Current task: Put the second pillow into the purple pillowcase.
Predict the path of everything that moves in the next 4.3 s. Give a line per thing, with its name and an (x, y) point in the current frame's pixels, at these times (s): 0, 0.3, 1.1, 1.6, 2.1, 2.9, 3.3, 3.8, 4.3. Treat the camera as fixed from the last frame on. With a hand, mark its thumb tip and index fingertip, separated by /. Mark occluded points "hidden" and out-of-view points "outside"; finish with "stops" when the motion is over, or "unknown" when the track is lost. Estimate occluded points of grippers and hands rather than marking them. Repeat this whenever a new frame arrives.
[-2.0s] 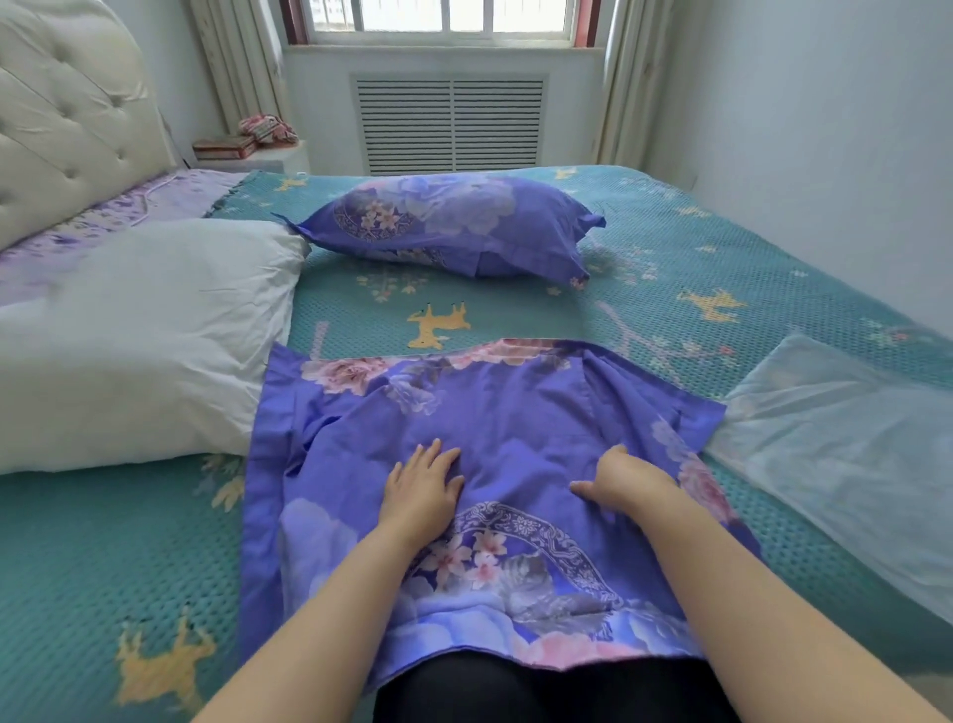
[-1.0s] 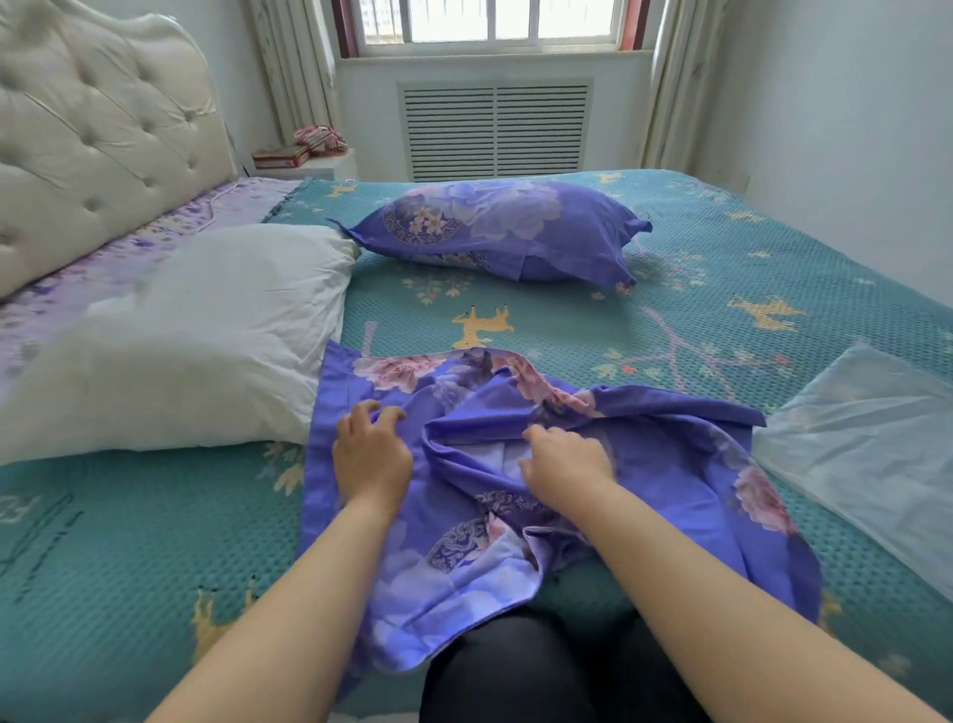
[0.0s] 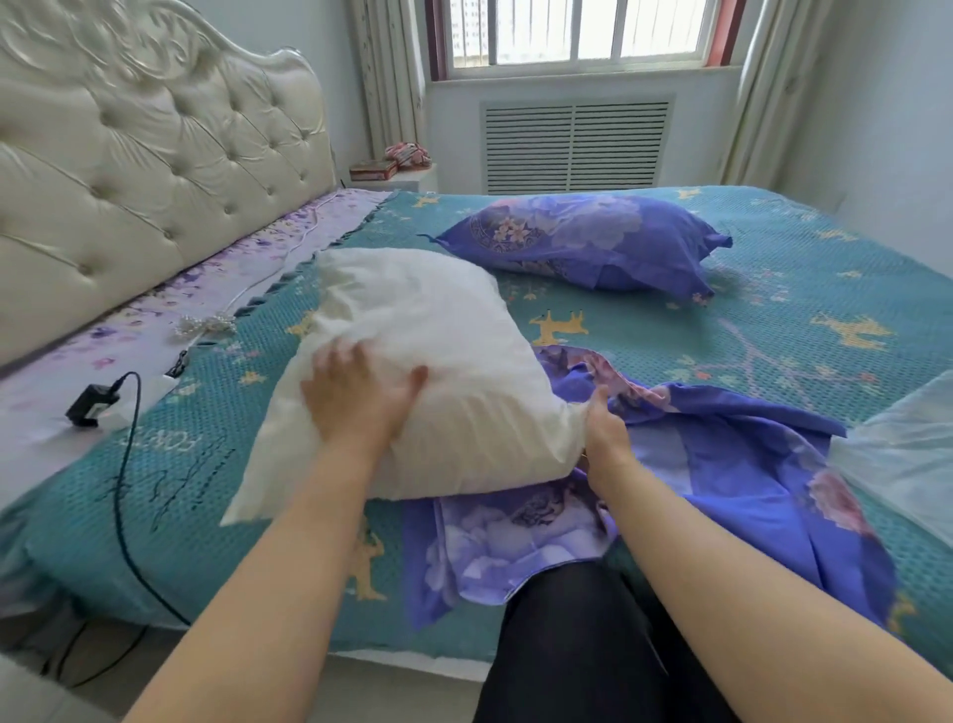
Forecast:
purple floral pillowcase: (685, 477) (685, 477) (685, 477) (685, 477) (685, 477) (685, 477) (685, 477) (685, 477) (520, 440)
white pillow: (417, 380) (404, 379) outside outside (945, 468) (882, 467) (905, 499) (884, 464) (888, 464)
left hand: (423, 366)/(366, 347) (377, 409)/(298, 444) (668, 341)/(653, 331) (658, 508)/(649, 498) (576, 433)/(586, 455) (579, 442)/(550, 434) (599, 427)/(577, 421) (570, 343)/(551, 331) (544, 444)/(541, 444)
right hand: (588, 386)/(566, 415) (461, 407)/(469, 408) (745, 572)/(767, 502) (742, 536)/(758, 463) (626, 458)/(619, 391) (620, 464)/(658, 438) (665, 470)/(666, 438) (644, 390)/(691, 358) (677, 392)/(724, 375)

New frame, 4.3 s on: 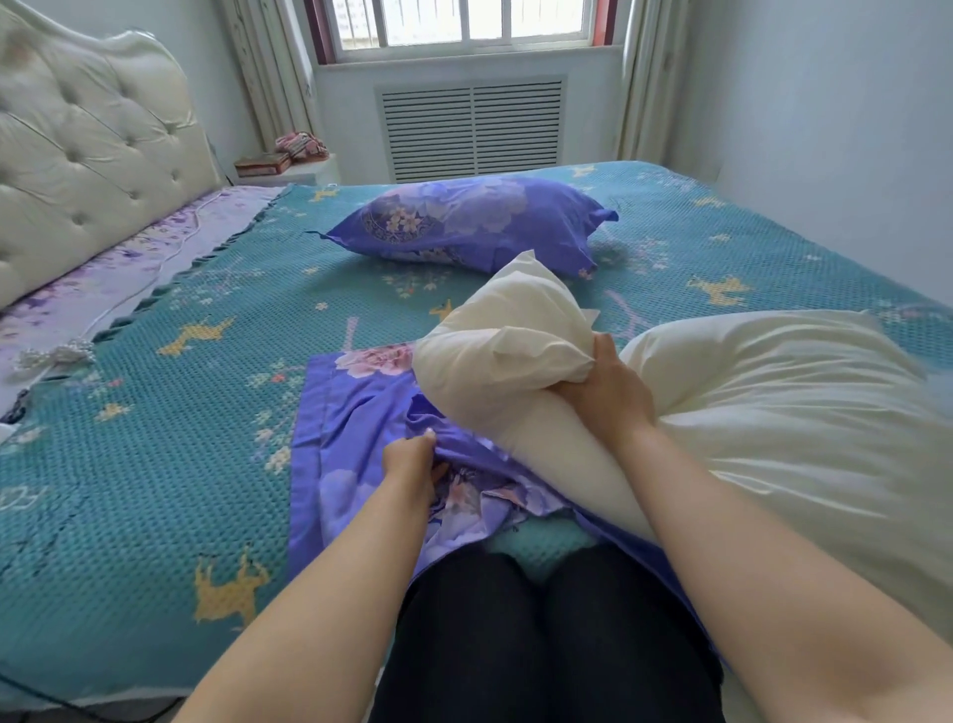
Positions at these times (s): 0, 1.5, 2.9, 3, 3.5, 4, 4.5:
purple floral pillowcase: (402, 440) (383, 473) (458, 450) (456, 452) (426, 402) (447, 423) (437, 441)
white pillow: (715, 417) (743, 449) (770, 437) (750, 458) (759, 468) (747, 467) (741, 482)
left hand: (435, 439)/(435, 438) (460, 422)/(465, 423) (522, 315)/(521, 295) (487, 328)/(478, 315) (519, 371)/(515, 377) (433, 470)/(444, 447) (413, 523)/(413, 479)
right hand: (544, 372)/(588, 349) (563, 405)/(554, 365) (487, 467)/(510, 378) (495, 494)/(505, 391) (501, 519)/(479, 449) (511, 490)/(494, 465) (516, 452)/(544, 505)

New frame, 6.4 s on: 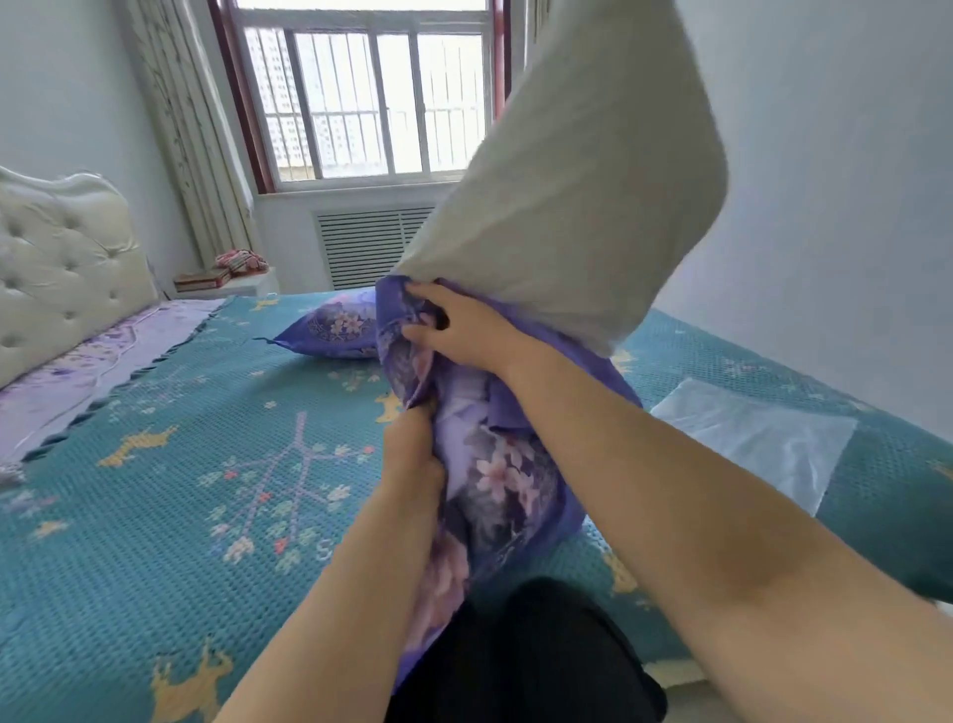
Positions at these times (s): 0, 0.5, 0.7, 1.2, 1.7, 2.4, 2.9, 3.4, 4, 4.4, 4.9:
purple floral pillowcase: (499, 440) (496, 520) (501, 517) (487, 490) (476, 497) (481, 530) (467, 529) (467, 521) (460, 496) (453, 476) (460, 484)
white pillow: (581, 209) (448, 364) (446, 361) (458, 327) (443, 339) (438, 354) (440, 357) (429, 357) (434, 351) stops
left hand: (438, 400)/(447, 393) (376, 504)/(347, 514) (378, 452)/(386, 415) (411, 393)/(370, 361) (387, 513)/(414, 570) (313, 610)/(279, 586) (369, 590)/(352, 594) (353, 577)/(343, 587) (365, 535)/(343, 539) (389, 457)/(400, 475) (349, 531)/(352, 543)
right hand: (406, 330)/(411, 297) (501, 482)/(508, 436) (532, 446)/(541, 394) (470, 401)/(481, 353) (561, 478)/(551, 527) (601, 557)/(621, 509) (561, 533)/(573, 528) (559, 474)/(570, 474) (518, 486)/(552, 480) (516, 423)/(532, 441) (541, 492)/(565, 499)

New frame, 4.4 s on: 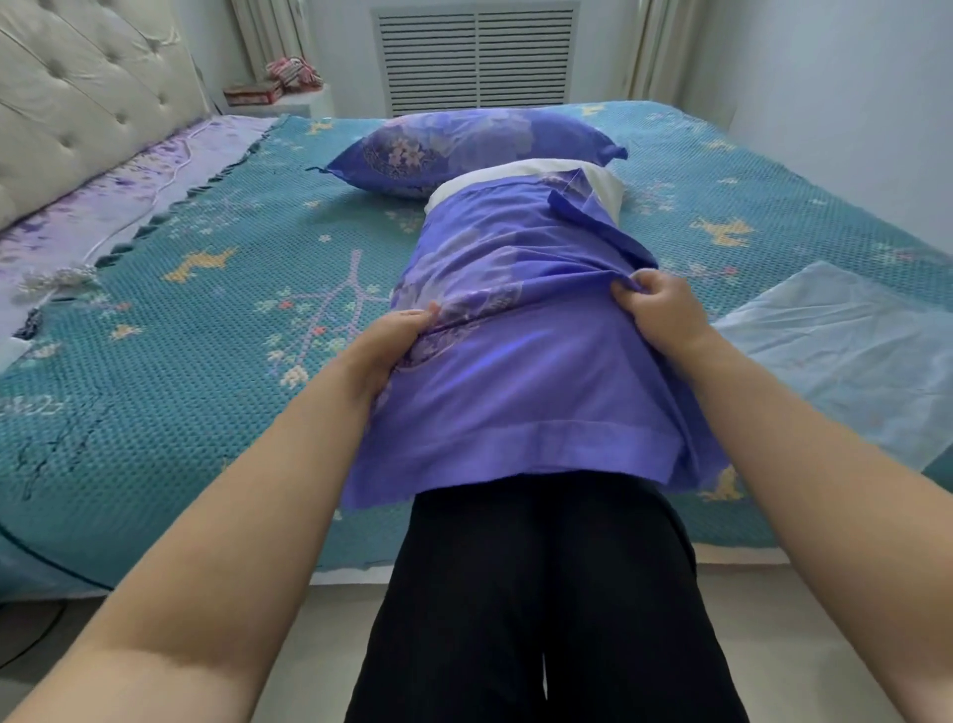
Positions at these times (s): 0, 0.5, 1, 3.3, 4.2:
purple floral pillowcase: (521, 335) (526, 346) (545, 353) (502, 356) (511, 352)
white pillow: (521, 170) (519, 170) (521, 183) (515, 197) (519, 198)
left hand: (449, 304)/(460, 326) (401, 377)/(403, 389) (434, 365)/(458, 383) (381, 307)/(410, 323) (419, 309)/(417, 312)
right hand: (608, 282)/(625, 307) (621, 368)/(646, 380) (648, 334)/(617, 341) (529, 390)/(546, 316) (633, 331)/(644, 335)

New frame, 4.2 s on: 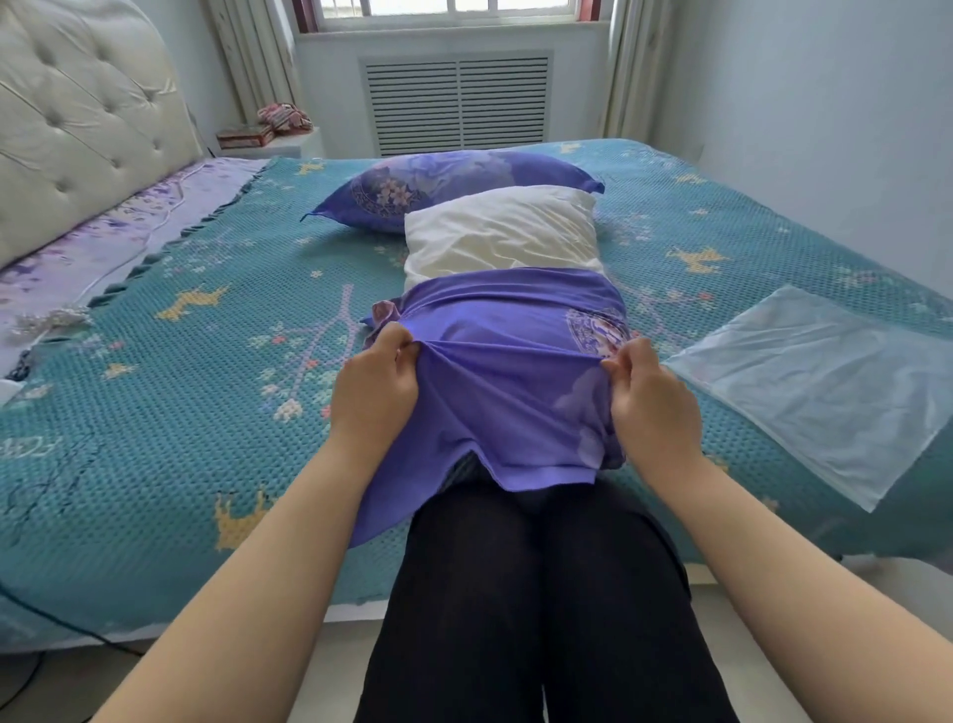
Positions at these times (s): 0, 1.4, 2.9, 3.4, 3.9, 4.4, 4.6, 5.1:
purple floral pillowcase: (499, 380) (507, 367) (522, 384) (679, 397) (676, 379) (658, 332) (640, 389) (657, 415)
white pillow: (502, 239) (498, 242) (504, 253) (510, 301) (510, 289) (538, 217) (411, 316) (424, 319)
left hand: (410, 343)/(409, 345) (412, 333)/(408, 346) (451, 352)/(440, 342) (594, 389)/(574, 384) (570, 340)/(559, 367) (429, 248)/(426, 256) (432, 336)/(427, 351) (591, 306)/(584, 287)
right hand: (613, 358)/(624, 361) (595, 322)/(609, 321) (526, 385)/(573, 403) (732, 392)/(754, 415) (724, 404)/(697, 437) (890, 354)/(855, 370) (833, 398)/(825, 429) (733, 356)/(741, 369)

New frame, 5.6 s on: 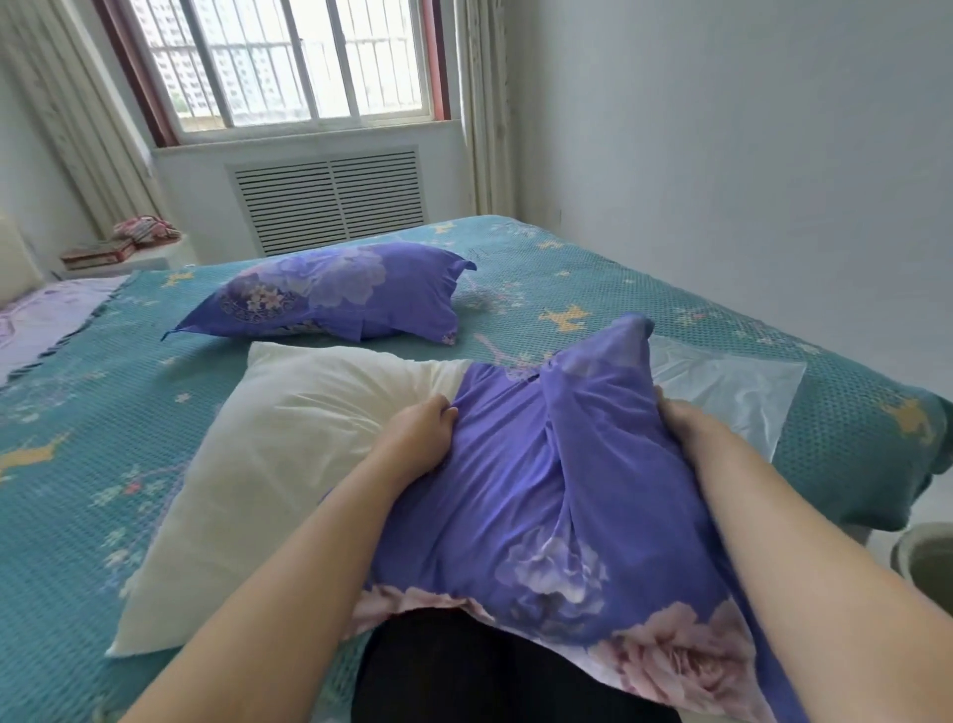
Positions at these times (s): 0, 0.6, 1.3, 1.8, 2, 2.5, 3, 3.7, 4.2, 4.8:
purple floral pillowcase: (566, 514) (500, 490) (514, 465) (519, 488) (522, 486) (518, 482) (527, 469) (419, 476) (460, 460) (425, 482)
white pillow: (283, 455) (212, 432) (192, 584) (258, 466) (253, 482) (216, 512) (234, 500) (72, 474) (128, 604) (87, 646)
left hand: (452, 406)/(445, 419) (399, 306)/(400, 345) (220, 300)/(216, 312) (347, 391)/(360, 406) (405, 421)/(401, 433) (287, 484)/(272, 510) (347, 530)/(352, 544) (324, 391)/(266, 382) (384, 436)/(354, 449) (184, 506)/(185, 517)
right hand: (643, 390)/(638, 419) (543, 304)/(558, 348) (832, 244)/(745, 294) (636, 324)/(668, 332) (535, 408)/(568, 385) (449, 522)/(481, 457) (518, 502)/(501, 491) (429, 403)/(453, 364) (361, 541)/(358, 515) (453, 535)/(450, 469)

